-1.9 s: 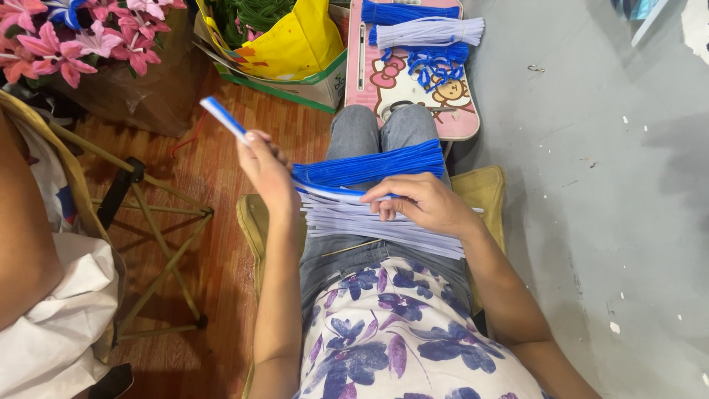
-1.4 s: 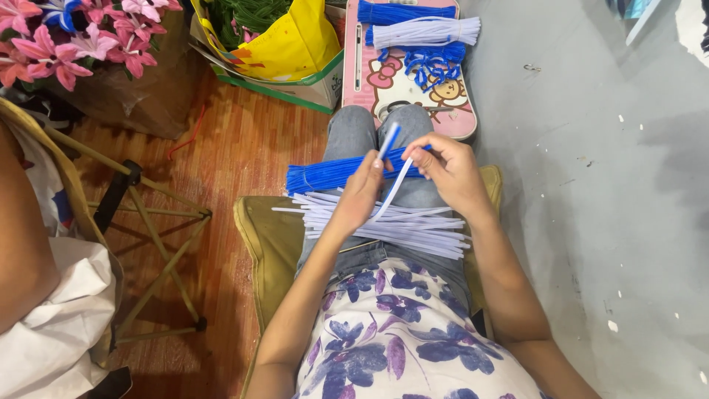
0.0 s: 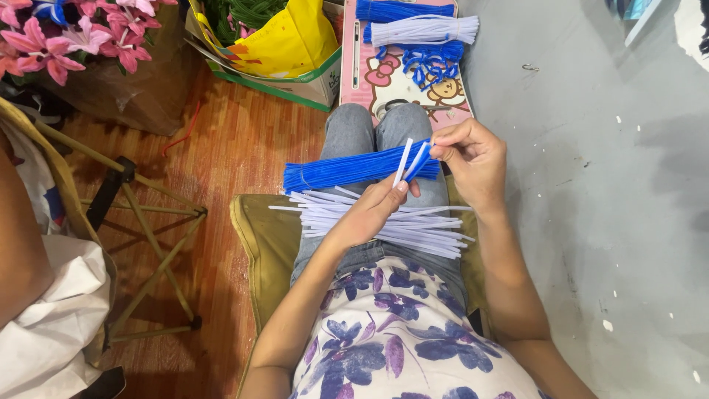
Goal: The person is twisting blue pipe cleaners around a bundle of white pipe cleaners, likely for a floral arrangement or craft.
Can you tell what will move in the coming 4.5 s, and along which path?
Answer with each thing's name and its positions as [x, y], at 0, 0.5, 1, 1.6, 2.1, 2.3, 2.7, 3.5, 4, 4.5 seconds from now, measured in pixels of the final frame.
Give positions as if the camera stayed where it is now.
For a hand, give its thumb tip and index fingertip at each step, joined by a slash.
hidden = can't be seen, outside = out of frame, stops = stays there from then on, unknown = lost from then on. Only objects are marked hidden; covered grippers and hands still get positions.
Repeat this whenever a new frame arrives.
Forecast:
left hand: [402, 180]/[413, 197] [397, 171]/[408, 189] [409, 178]/[417, 195] [405, 183]/[414, 186] [401, 182]/[413, 169] [400, 182]/[412, 171] [399, 179]/[413, 179] [403, 189]/[418, 171] [406, 188]/[415, 181] [401, 174]/[409, 200]
right hand: [429, 143]/[442, 144] [427, 147]/[436, 147] [415, 149]/[422, 150] [410, 150]/[409, 135] [410, 148]/[410, 134] [412, 147]/[409, 137] [419, 141]/[419, 139] [407, 153]/[408, 154] [403, 159]/[404, 154] [403, 167]/[406, 161]

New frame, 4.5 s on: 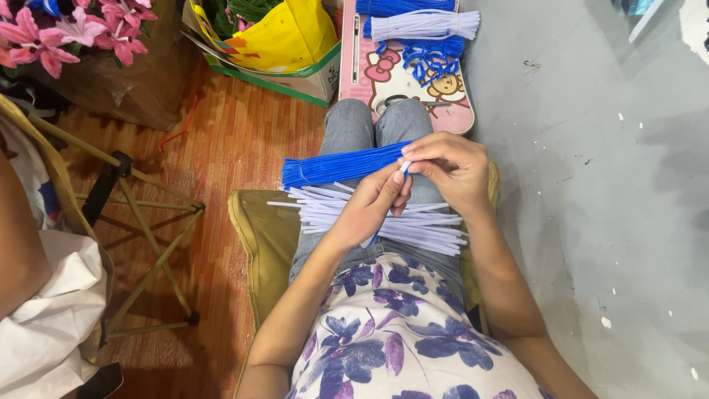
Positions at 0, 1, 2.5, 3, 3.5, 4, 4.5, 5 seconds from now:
small bunch of blue and white pipe cleaners: [399, 183] [384, 190] [387, 196] [394, 170] [337, 176] [321, 191] [315, 185] [313, 189]
left hand: [402, 171]/[409, 197] [392, 162]/[395, 188] [401, 171]/[408, 192] [395, 170]/[402, 191] [294, 148]/[313, 161] [256, 167]/[281, 169] [248, 164]/[271, 172] [246, 171]/[269, 179]
right hand: [403, 164]/[406, 158] [397, 158]/[397, 156] [401, 162]/[404, 159] [397, 163]/[400, 161] [357, 198]/[357, 181] [335, 206]/[342, 205] [344, 201]/[344, 187] [338, 200]/[333, 190]

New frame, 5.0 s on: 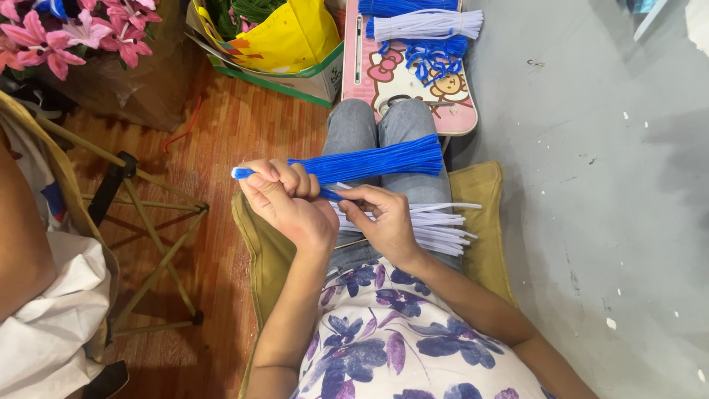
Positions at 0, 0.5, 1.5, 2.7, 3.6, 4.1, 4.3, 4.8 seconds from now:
small bunch of blue and white pipe cleaners: [316, 191] [322, 188] [352, 193] [371, 161] [371, 155] [371, 155] [375, 153] [378, 154]
left hand: [249, 174]/[272, 181] [268, 169]/[289, 175] [340, 148]/[358, 146] [366, 147]/[381, 134] [366, 148]/[386, 146] [365, 149]/[385, 146] [374, 152]/[390, 148] [375, 154]/[382, 166]
right hand: [341, 201]/[336, 192] [351, 194]/[348, 199] [358, 215]/[351, 210] [370, 170]/[376, 175] [374, 159]/[374, 166] [374, 162]/[376, 173] [377, 161]/[380, 173] [381, 176]/[384, 175]

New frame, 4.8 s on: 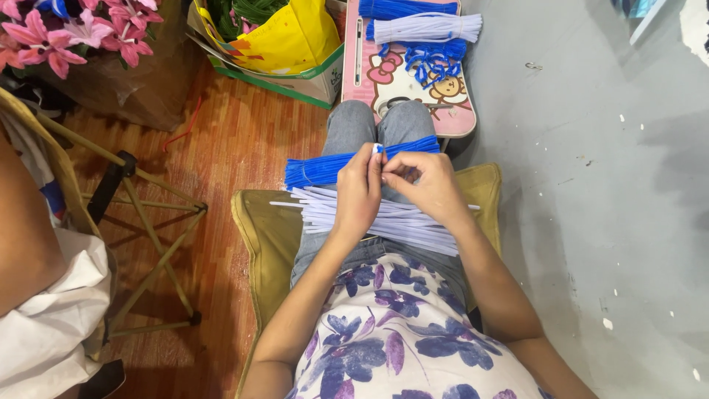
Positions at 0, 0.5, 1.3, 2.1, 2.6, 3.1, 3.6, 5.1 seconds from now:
small bunch of blue and white pipe cleaners: [379, 154] [387, 161] hidden hidden hidden [395, 165] stops
left hand: [376, 154]/[383, 165] [391, 163]/[388, 154] [397, 170]/[391, 159] [391, 173]/[383, 172] [389, 170]/[386, 173] [394, 171]/[389, 169] [397, 170]/[400, 179] [391, 164]/[406, 177]
right hand: [381, 175]/[384, 175] [398, 160]/[387, 152] [397, 166]/[397, 163] [392, 176]/[396, 169] [394, 170]/[398, 167] [401, 169]/[398, 156] [403, 164]/[401, 161] [399, 166]/[397, 163]

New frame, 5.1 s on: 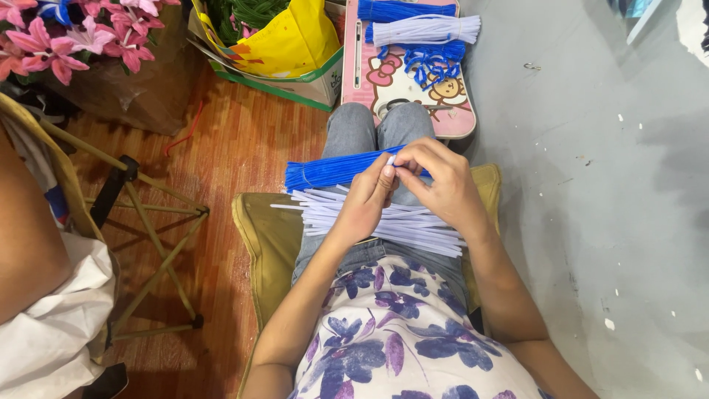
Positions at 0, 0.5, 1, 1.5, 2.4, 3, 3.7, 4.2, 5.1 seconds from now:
small bunch of blue and white pipe cleaners: [391, 163] [395, 166] [397, 171] [362, 165] [363, 168] [346, 172] [358, 176] [365, 178] [369, 169]
left hand: [390, 165]/[405, 177] [389, 163]/[401, 185] [394, 170]/[406, 188] [336, 159]/[351, 171] [340, 160]/[355, 174] [313, 157]/[325, 166] [355, 171]/[372, 191] [360, 175]/[378, 193] [368, 162]/[383, 179]
right hand: [397, 166]/[395, 164] [401, 167]/[400, 167] [397, 164]/[397, 166] [386, 165]/[385, 157] [372, 180]/[377, 183] [364, 176]/[355, 164] [364, 179]/[368, 187] [371, 178]/[369, 188] [377, 169]/[365, 173]

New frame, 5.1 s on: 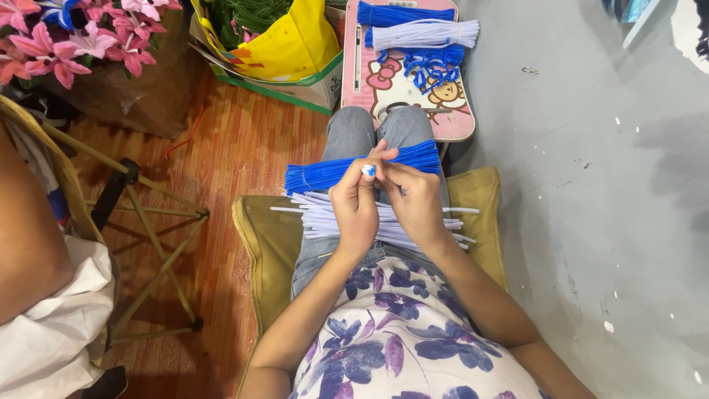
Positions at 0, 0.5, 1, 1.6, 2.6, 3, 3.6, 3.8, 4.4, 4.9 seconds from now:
small bunch of blue and white pipe cleaners: [370, 173] [374, 189] [353, 175] [356, 177] [357, 181] [361, 181] [360, 185] [360, 185] [365, 172] [356, 175]
left hand: [369, 166]/[384, 183] [369, 181]/[392, 199] [333, 168]/[347, 183] [308, 172]/[333, 186] [309, 166]/[331, 187] [321, 166]/[334, 186] [332, 171]/[331, 182] [333, 172]/[331, 182] [332, 162]/[350, 164] [335, 162]/[355, 176]
right hand: [377, 172]/[366, 176] [381, 193]/[386, 191] [373, 184]/[372, 177] [369, 186]/[374, 180] [361, 191]/[361, 181] [366, 189]/[372, 184] [363, 196]/[372, 189] [365, 196]/[373, 191] [386, 171]/[378, 188] [378, 172]/[366, 193]

